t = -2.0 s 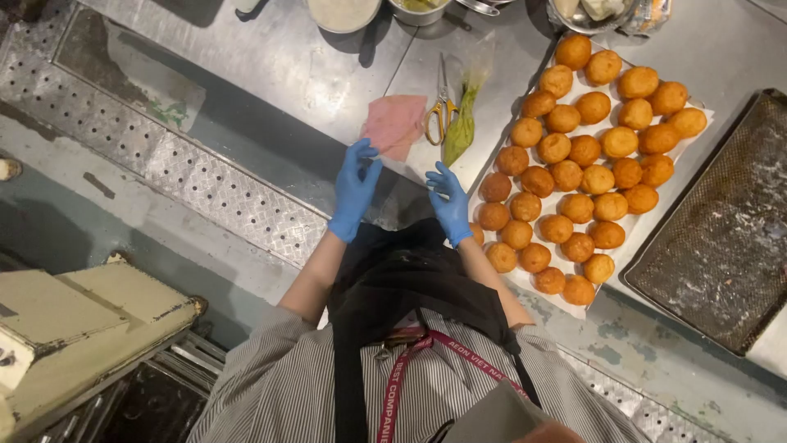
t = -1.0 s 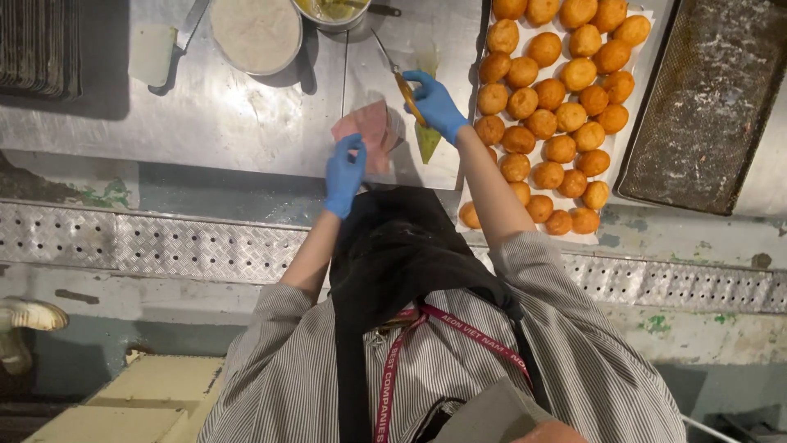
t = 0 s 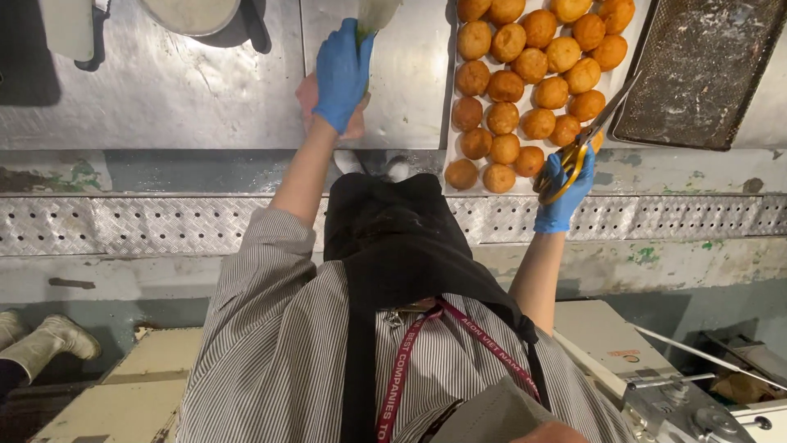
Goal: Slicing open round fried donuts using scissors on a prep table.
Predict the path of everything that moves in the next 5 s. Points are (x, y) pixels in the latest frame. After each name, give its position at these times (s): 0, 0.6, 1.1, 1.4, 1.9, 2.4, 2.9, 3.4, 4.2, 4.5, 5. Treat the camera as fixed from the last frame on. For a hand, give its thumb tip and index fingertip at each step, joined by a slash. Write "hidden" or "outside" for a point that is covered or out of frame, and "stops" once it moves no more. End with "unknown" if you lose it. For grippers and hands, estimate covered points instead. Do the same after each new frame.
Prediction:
yellow-handled scissors: (590, 135) (598, 142) (619, 162) (573, 182) (569, 210) (568, 228) (558, 232) (578, 197) (570, 220) (558, 222) (546, 223)
piping bag with green filling: (366, 43) (325, 96) stops
pink cloth: (315, 101) (321, 112) (356, 139) (395, 165) stops
round fried donut: (461, 175) (461, 175) (461, 175) (447, 195) (491, 222) (528, 256) (519, 243) (432, 176) (436, 190) stops
round fried donut: (498, 178) (498, 178) (498, 178) (498, 178) (498, 178) (498, 178) (498, 178) (498, 178) (495, 207) (501, 212) (506, 214)
left hand: (367, 37)/(356, 26) (355, 129)/(348, 103) (368, 127)/(357, 103) (443, 192)/(430, 162) (476, 208)/(461, 187) (507, 232)/(499, 215) (499, 222)/(496, 205) (425, 176)/(421, 158) (496, 214)/(489, 193) (503, 216)/(499, 200) (502, 220)/(502, 203)
right hand: (553, 156)/(579, 140) (563, 159)/(591, 141) (585, 161)/(607, 147) (549, 180)/(570, 160) (573, 191)/(573, 186) (579, 206)/(575, 200) (568, 213)/(563, 205) (562, 186)/(577, 182) (570, 200)/(574, 196) (558, 203)/(559, 200) (540, 208)/(544, 202)

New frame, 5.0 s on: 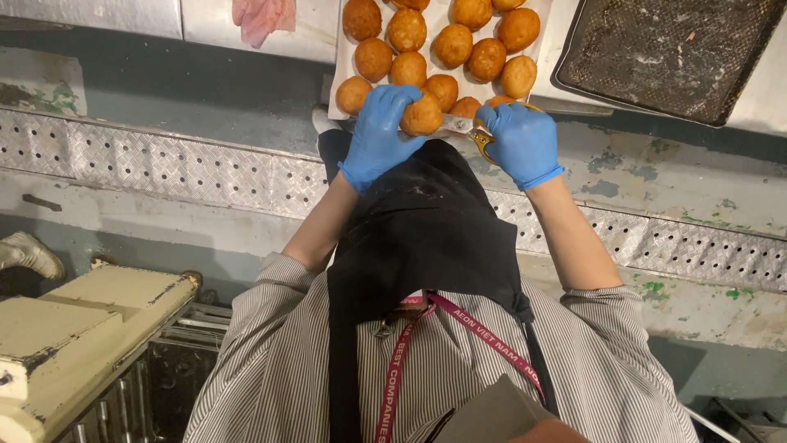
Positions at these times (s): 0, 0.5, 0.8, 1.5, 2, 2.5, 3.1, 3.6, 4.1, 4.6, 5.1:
yellow-handled scissors: (467, 124) (539, 114) (535, 117) (501, 125) (513, 116) (503, 110) (539, 114) (553, 129) (542, 119) (526, 113) (599, 135)
round fried donut: (421, 113) (402, 107) (385, 96) stops
round fried donut: (440, 91) (440, 91) (450, 85) (454, 80) (438, 88) (443, 91) (432, 98) (438, 80) stops
round fried donut: (466, 110) (466, 110) (466, 110) (466, 110) (466, 110) (466, 110) (466, 110) (470, 111) (476, 84) (486, 89) (480, 95)
left hand: (424, 131)/(414, 96) (420, 116)/(415, 74) (435, 92)/(454, 63) (445, 95)/(455, 62) (441, 107)/(442, 64) (448, 111)/(454, 71) (434, 108)/(442, 82) (452, 115)/(472, 94) (462, 104)/(468, 62) (472, 102)/(482, 68) (474, 108)/(492, 84)
right hand: (482, 130)/(482, 116) (545, 123)/(554, 113) (547, 130)/(556, 115) (520, 131)/(515, 119) (530, 130)/(529, 100) (512, 115)/(517, 94) (545, 129)/(550, 121) (556, 139)/(572, 121) (563, 130)/(565, 108) (536, 122)/(544, 108) (595, 146)/(613, 137)

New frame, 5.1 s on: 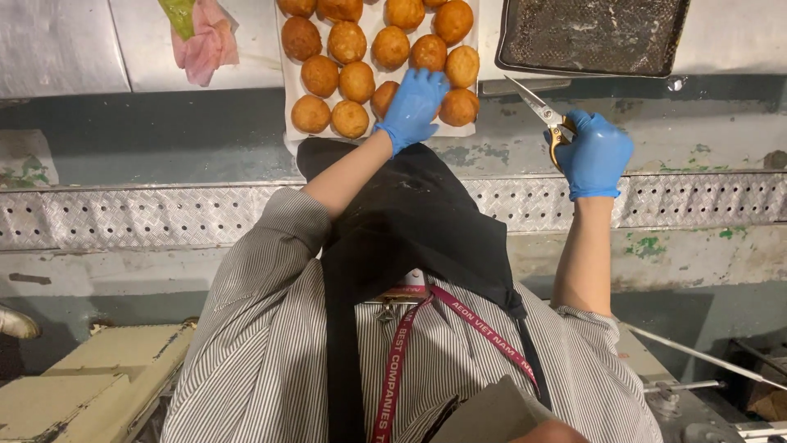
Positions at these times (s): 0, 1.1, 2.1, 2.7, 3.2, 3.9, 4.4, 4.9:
yellow-handled scissors: (552, 118) (499, 117) (581, 139) (527, 110) (478, 100) (553, 105) (517, 84) (501, 15)
round fried donut: (424, 103) hidden hidden (404, 90) stops
round fried donut: (459, 107) (441, 98) (434, 85) stops
pale round fried donut: (462, 66) (462, 66) (480, 57) (443, 66) (417, 71) (440, 41) stops
round fried donut: (428, 53) (428, 53) (428, 53) hidden hidden (416, 42) (414, 16) outside
left hand: (428, 113)/(441, 87) (442, 116)/(456, 68) (475, 74)/(498, 43) (449, 91)/(452, 36) (430, 96)/(429, 47) (440, 66)/(440, 26) (425, 44)/outside outside
right hand: (550, 129)/(566, 118) (527, 130)/(528, 107) (573, 147)/(593, 136) (527, 125)/(549, 102) (491, 99)/(493, 94) (548, 114)/(565, 103) (517, 92)/(530, 82) (524, 40)/outside

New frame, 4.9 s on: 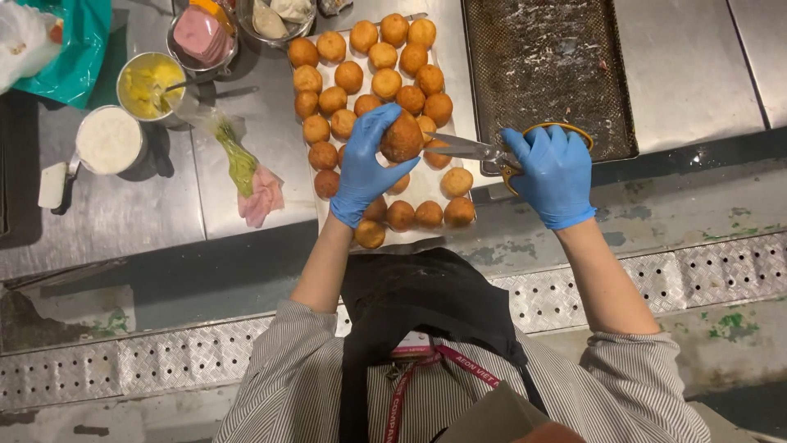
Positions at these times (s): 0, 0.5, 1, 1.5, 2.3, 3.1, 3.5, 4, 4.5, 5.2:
yellow-handled scissors: (493, 154) (468, 144) (472, 157) (515, 171) (466, 153) (476, 163) (484, 171) (437, 175) (412, 177) (445, 168)
round fried donut: (400, 137) (403, 141) (418, 142) (430, 169) (423, 181) stops
round fried donut: (397, 182) (397, 182) (397, 182) (397, 182) (375, 142) (387, 170) (393, 183) stops
round fried donut: (375, 207) (375, 207) (375, 207) (375, 207) (375, 207) (375, 207) (370, 200) (343, 176) (331, 186) (375, 196)
left hand: (415, 155)/(398, 109) (417, 156)/(407, 113) (426, 155)/(421, 119) (433, 175)/(433, 154) (391, 161)/(367, 120) (394, 181)/(387, 155) (379, 207)/(368, 189) (367, 194)/(342, 159) (362, 194)/(339, 161) (385, 204)/(377, 188)
right hand: (514, 166)/(507, 133) (481, 141)/(483, 133) (480, 170)/(479, 151) (516, 180)/(523, 164) (492, 162)/(477, 134) (486, 174)/(483, 161) (489, 177)/(491, 163) (462, 180)/(445, 158) (427, 171)/(426, 164) (455, 171)/(450, 159)

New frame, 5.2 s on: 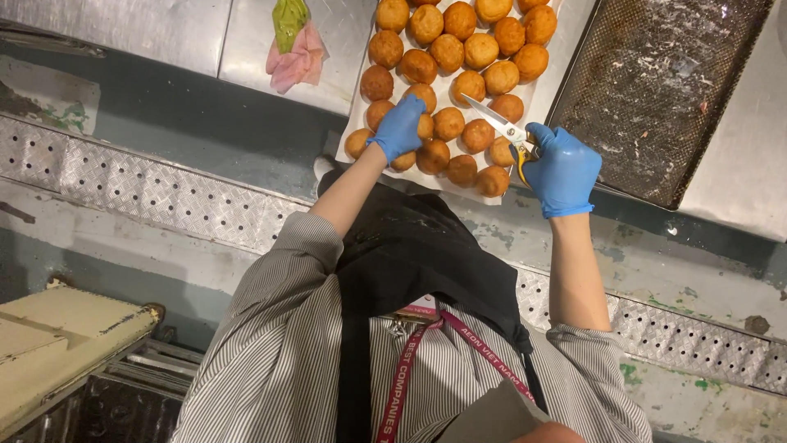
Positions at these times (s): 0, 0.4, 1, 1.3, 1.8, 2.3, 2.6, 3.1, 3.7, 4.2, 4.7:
yellow-handled scissors: (516, 137) (529, 135) (486, 130) (472, 131) (449, 129) (492, 120) (489, 116) (461, 112) (445, 113) (517, 127) (514, 131)
dark round fried donut: (376, 84) (376, 84) (376, 84) (376, 84) (376, 84) (376, 84) (374, 83) (364, 96) (385, 101) (376, 89) (365, 88)
left hand: (422, 138)/(422, 116) (379, 122)/(381, 93) (398, 131)/(386, 85) (389, 140)/(379, 95) (400, 138)/(391, 98) (388, 114)/(380, 88) (367, 92)/(378, 65) (380, 122)/(359, 71) (394, 121)/(389, 77) (412, 95)/(393, 66) (435, 99)/(425, 63)
right hand: (525, 145)/(528, 130) (535, 146)/(542, 132) (497, 145)/(498, 107) (501, 144)/(486, 104) (471, 133)/(464, 120) (491, 131)/(503, 112) (501, 127)/(502, 105) (495, 123)/(479, 92) (451, 127)/(458, 103) (514, 132)/(526, 118) (518, 143)/(531, 123)

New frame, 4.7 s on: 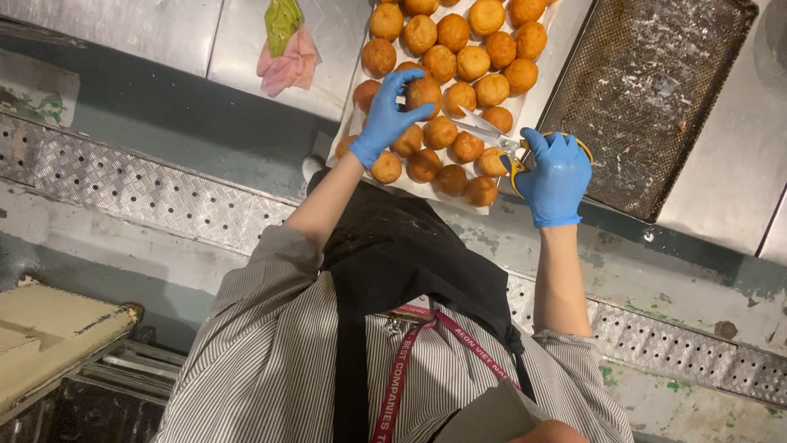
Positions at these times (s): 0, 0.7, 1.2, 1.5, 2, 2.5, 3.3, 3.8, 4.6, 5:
yellow-handled scissors: (508, 144) (475, 137) (496, 151) (522, 153) (545, 172) (510, 139) (479, 141) (550, 166) (525, 137) (504, 131)
round fried donut: (423, 95) (398, 121) (418, 116) (416, 109) stops
round fried donut: (379, 57) (379, 57) (379, 57) (379, 57) (384, 59) (419, 85) (429, 119) (385, 65) stops
oblong fried donut: (409, 70) (409, 70) (409, 70) (409, 70) (409, 70) (409, 70) (409, 70) (409, 70) (438, 84) (434, 104)
left hand: (431, 110)/(422, 75) (414, 135)/(416, 90) (419, 133)/(422, 98) (411, 119)/(402, 109) (402, 79)/(392, 65) (418, 115)/(416, 67) (424, 133)/(436, 95) (422, 77)/(401, 57) (441, 113)/(435, 58) (441, 133)/(435, 81)
right hand: (512, 156)/(525, 136) (507, 152)/(493, 113) (505, 169)/(507, 153) (524, 164)/(532, 151) (545, 181)/(559, 169) (530, 152)/(529, 133) (478, 158)/(492, 138) (545, 168)/(560, 161) (533, 147)/(550, 126) (522, 146)/(524, 113)

